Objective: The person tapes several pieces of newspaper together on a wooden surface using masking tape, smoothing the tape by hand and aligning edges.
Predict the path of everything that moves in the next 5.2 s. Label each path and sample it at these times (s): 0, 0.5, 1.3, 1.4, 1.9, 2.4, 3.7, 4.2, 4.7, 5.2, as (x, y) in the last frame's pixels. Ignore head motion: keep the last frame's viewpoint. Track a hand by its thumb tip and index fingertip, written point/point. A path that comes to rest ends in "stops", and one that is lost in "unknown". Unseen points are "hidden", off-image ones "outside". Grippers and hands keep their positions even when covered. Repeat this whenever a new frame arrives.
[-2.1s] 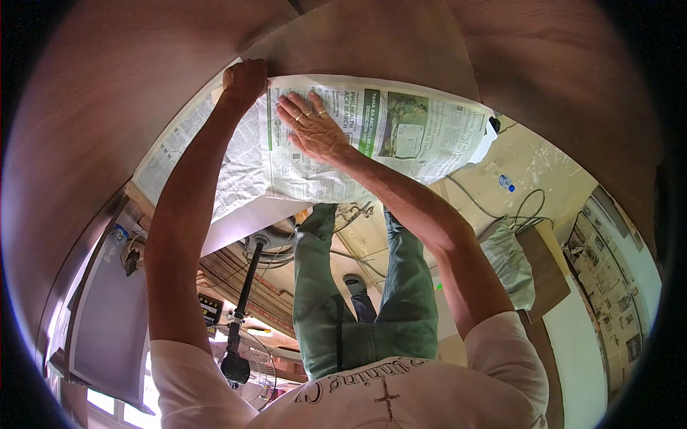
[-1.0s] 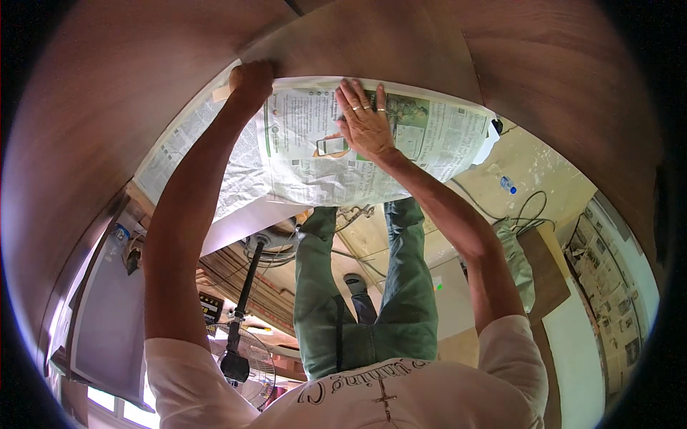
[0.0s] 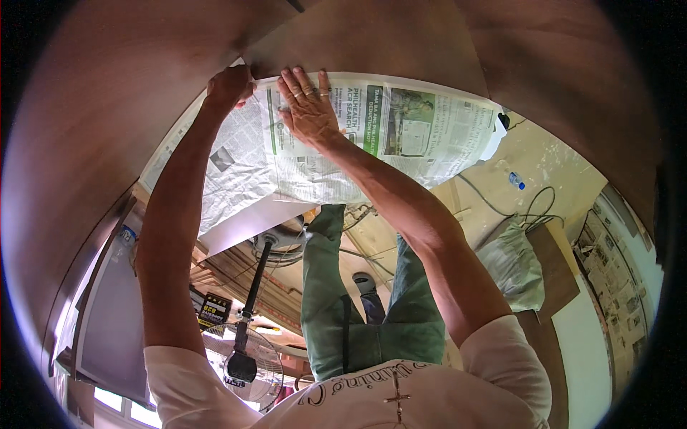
newspaper sheet with green advertisement: (378, 136) (374, 137) (369, 138) (372, 138) (372, 136) (366, 131) (314, 144) (330, 97) (337, 85) (329, 84)
left hand: (252, 85)/(245, 89) (240, 90)/(239, 90) (241, 87)/(243, 80) (243, 88)/(243, 80) (246, 86)/(244, 81) (247, 83)/(255, 90) (207, 136)/(210, 143) (208, 118)/(214, 124) (220, 101)/(221, 108) (218, 104)/(221, 114)
right hand: (279, 112)/(279, 79) (252, 81)/(253, 74) (271, 91)/(274, 81) (275, 91)/(277, 83) (257, 89)/(260, 80) (257, 89)/(258, 83) (418, 103)/(447, 76) (459, 17)/(464, 16) (408, 4)/outside outside

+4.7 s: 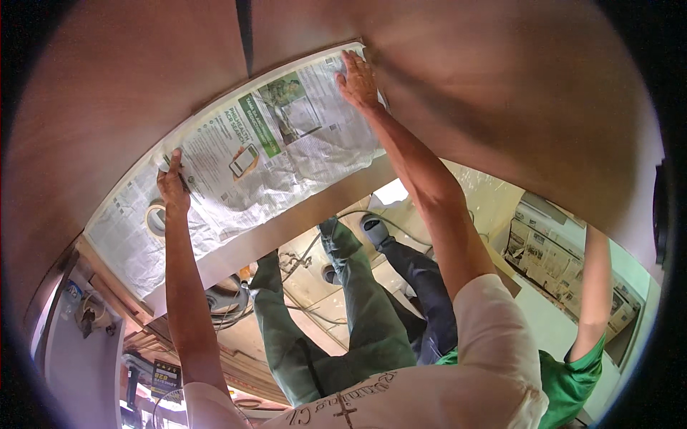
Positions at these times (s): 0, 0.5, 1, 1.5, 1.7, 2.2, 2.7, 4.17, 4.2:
right hand: (333, 75)/(342, 51) (337, 64)/(349, 46) (328, 72)/(344, 51) (328, 88)/(343, 66) (326, 83)/(343, 61) (329, 82)/(344, 56) (331, 73)/(347, 51) (349, 50)/(355, 42) (350, 50)/(355, 42)

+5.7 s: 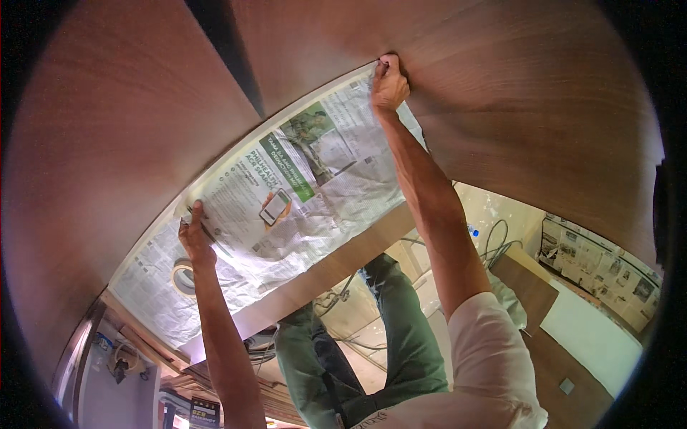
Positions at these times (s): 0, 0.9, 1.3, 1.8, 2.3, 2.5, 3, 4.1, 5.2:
left hand: (199, 205)/(199, 203) (198, 204)/(198, 201) (193, 203)/(198, 209) (186, 199)/(190, 209) (186, 199)/(188, 208) (183, 198)/(185, 205) (186, 196)/(188, 206) (187, 203)/(180, 207) (235, 208)/(217, 188)
right hand: (381, 60)/(385, 60) (371, 74)/(382, 61) (375, 84)/(383, 60) (372, 78)/(382, 57) (370, 85)/(381, 62) (371, 80)/(380, 58) (297, 129)/(306, 98) (230, 204)/(216, 182) (395, 162)/(399, 137)

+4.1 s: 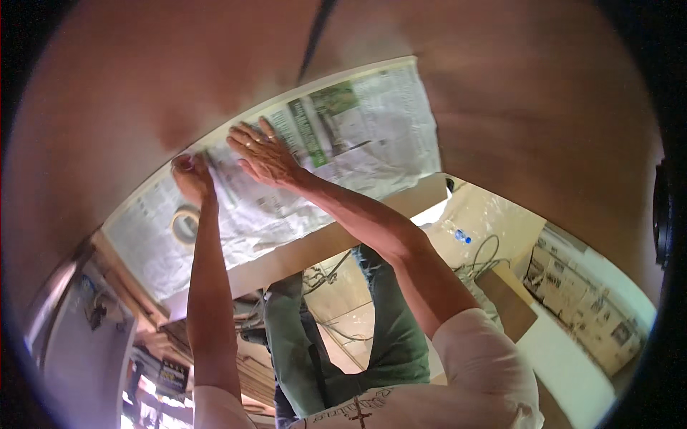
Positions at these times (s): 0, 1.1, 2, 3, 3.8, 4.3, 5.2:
left hand: (200, 153)/(192, 157) (247, 166)/(234, 143) (253, 243)/(248, 221) (217, 262)/(205, 248) (214, 265)/(195, 251) (263, 309)/(244, 302) (348, 312)/(321, 309)
right hand: (243, 160)/(235, 137) (405, 152)/(413, 130) (320, 218)/(313, 195) (391, 210)/(400, 191) outside unknown

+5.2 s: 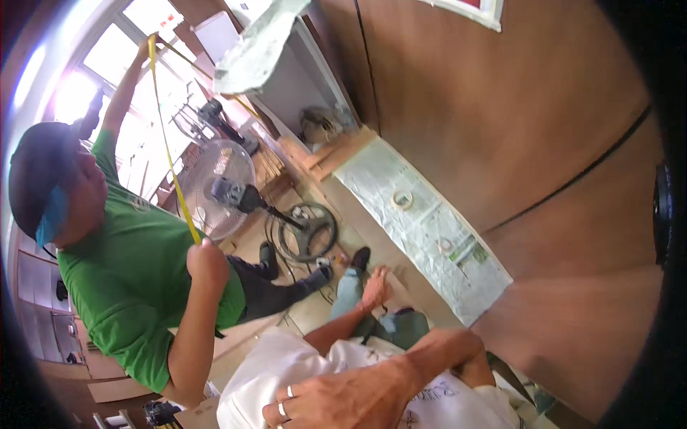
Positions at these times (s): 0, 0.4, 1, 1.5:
left hand: (390, 284)/(391, 266) (388, 270)/(388, 253) (382, 264)/(381, 248) (270, 76)/(270, 68)
right hand: outside outside outside (413, 251)/(407, 243)

